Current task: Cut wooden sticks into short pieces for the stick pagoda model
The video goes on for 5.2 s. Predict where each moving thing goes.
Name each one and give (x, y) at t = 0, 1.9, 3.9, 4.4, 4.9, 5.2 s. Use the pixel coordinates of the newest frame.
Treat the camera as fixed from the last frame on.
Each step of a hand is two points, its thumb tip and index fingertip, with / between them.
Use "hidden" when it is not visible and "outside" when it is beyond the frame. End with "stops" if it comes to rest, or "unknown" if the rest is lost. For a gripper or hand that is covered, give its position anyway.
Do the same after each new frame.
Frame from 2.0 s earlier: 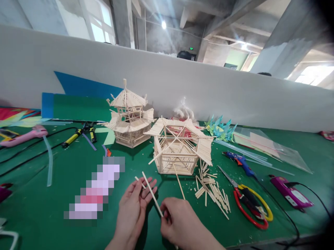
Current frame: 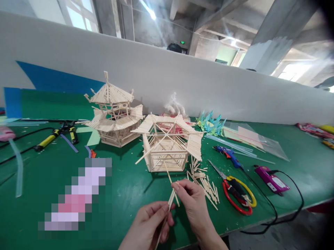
scissors with red and yellow handles: (232, 187) (232, 187) (232, 185) (242, 189) (263, 197) (218, 217)
long wooden stick: (165, 219) (165, 209) hidden hidden hidden (162, 212)
short wooden stick piece: (173, 196) (169, 196) (160, 189) stops
left hand: (174, 203)/(177, 219) (172, 204)/(174, 210) unknown
right hand: (175, 185)/(174, 193) (172, 185)/(169, 191) (237, 185)/(236, 183) (246, 188)/(241, 190) (248, 204)/(245, 192) (218, 228)/(215, 199)

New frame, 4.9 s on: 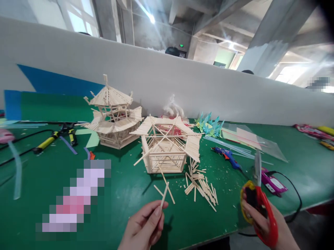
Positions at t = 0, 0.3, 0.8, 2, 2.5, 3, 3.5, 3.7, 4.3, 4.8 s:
scissors with red and yellow handles: (258, 197) (215, 215) (189, 223) (177, 234) (174, 227) (172, 223) (173, 217) (177, 218) (175, 217) (174, 212)
long wooden stick: hidden (159, 213) (150, 213) hidden hidden (139, 210) (140, 206) (145, 206) (143, 206) (145, 200)
right hand: (245, 204)/(242, 193) (215, 229)/(213, 200) (193, 242)/(188, 210) (188, 243)/(178, 226) (180, 246)/(177, 218) (177, 246)/(175, 212) (177, 241)/(172, 207) (178, 240)/(175, 208) (175, 233)/(179, 202) (174, 238)/(177, 201)

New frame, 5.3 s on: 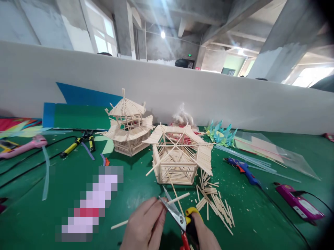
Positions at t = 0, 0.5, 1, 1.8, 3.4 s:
scissors with red and yellow handles: (184, 224) (187, 225) (186, 229) (190, 236) (165, 232)
long wooden stick: (151, 210) (157, 215) (154, 215) (161, 223) (126, 205)
left hand: (163, 213)/(170, 209) (168, 210)/(173, 225) (168, 212)/(171, 226) (171, 219)/(174, 236) (135, 208)/(135, 200)
right hand: (189, 242)/(183, 217) (191, 245)/(186, 216) (188, 249)/(185, 221) outside/(188, 225) outside/(175, 217)

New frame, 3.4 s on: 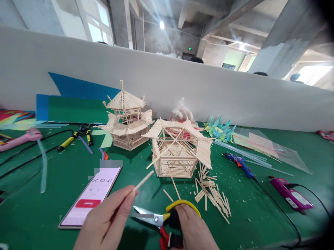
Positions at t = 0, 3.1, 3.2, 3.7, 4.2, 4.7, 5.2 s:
long wooden stick: (127, 197) (155, 240) (155, 235) (123, 214) (131, 221) (142, 217) (141, 219)
left hand: (136, 200)/(136, 192) (178, 241)/outside (171, 239)/outside (155, 200)/(160, 196) (159, 207)/(166, 206) (154, 203)/(158, 202) (148, 205)/(152, 210)
right hand: (175, 249)/(174, 208) (187, 241)/outside (186, 234)/(187, 249) (188, 191)/(184, 196) (188, 183)/(184, 182) (185, 220)/(177, 212) (176, 213)/(172, 207)

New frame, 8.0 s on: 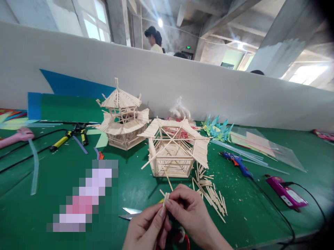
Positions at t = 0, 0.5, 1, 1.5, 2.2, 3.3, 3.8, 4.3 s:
scissors with red and yellow handles: (157, 217) (157, 217) (157, 217) (157, 217) (157, 217) (157, 217) (155, 223) (187, 211)
long wooden stick: hidden (160, 222) (162, 227) (165, 222) (165, 221) (138, 217) (122, 226) (129, 217)
short wooden stick piece: (166, 200) (167, 201) (169, 198) (171, 202) (171, 202) (178, 192) (180, 194) (180, 194)
right hand: (167, 202)/(166, 208) (167, 203)/(167, 209) (167, 194)/(171, 204) (170, 187)/(175, 197) (171, 186)/(176, 197) (180, 188)/(180, 190) (169, 217)/(165, 213) (196, 214)/(185, 212)

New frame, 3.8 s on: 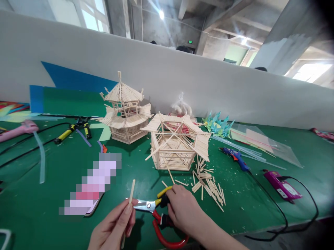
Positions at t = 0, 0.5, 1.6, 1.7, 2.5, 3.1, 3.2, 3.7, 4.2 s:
scissors with red and yellow handles: (159, 208) (190, 197) (186, 213) (186, 213) (185, 217) (187, 220) (187, 222) (185, 215) (184, 218)
long wooden stick: (128, 211) (135, 202) (156, 199) (156, 199) (158, 199) (162, 208) (161, 210) (162, 197) (163, 199)
left hand: (136, 209)/(136, 202) (144, 199)/(146, 191) (164, 199)/(170, 208) (163, 200)/(168, 210) (163, 204)/(170, 212) (165, 208)/(174, 219) (166, 210)/(174, 223) (165, 200)/(172, 207) (167, 200)/(171, 214)
right hand: (171, 205)/(167, 201) (197, 202)/(186, 201) (193, 228)/(187, 200) (191, 232)/(187, 201) (188, 235)/(183, 209) (190, 239)/(184, 208) (191, 241)/(184, 210) (188, 233)/(183, 206) (185, 236)/(181, 211)

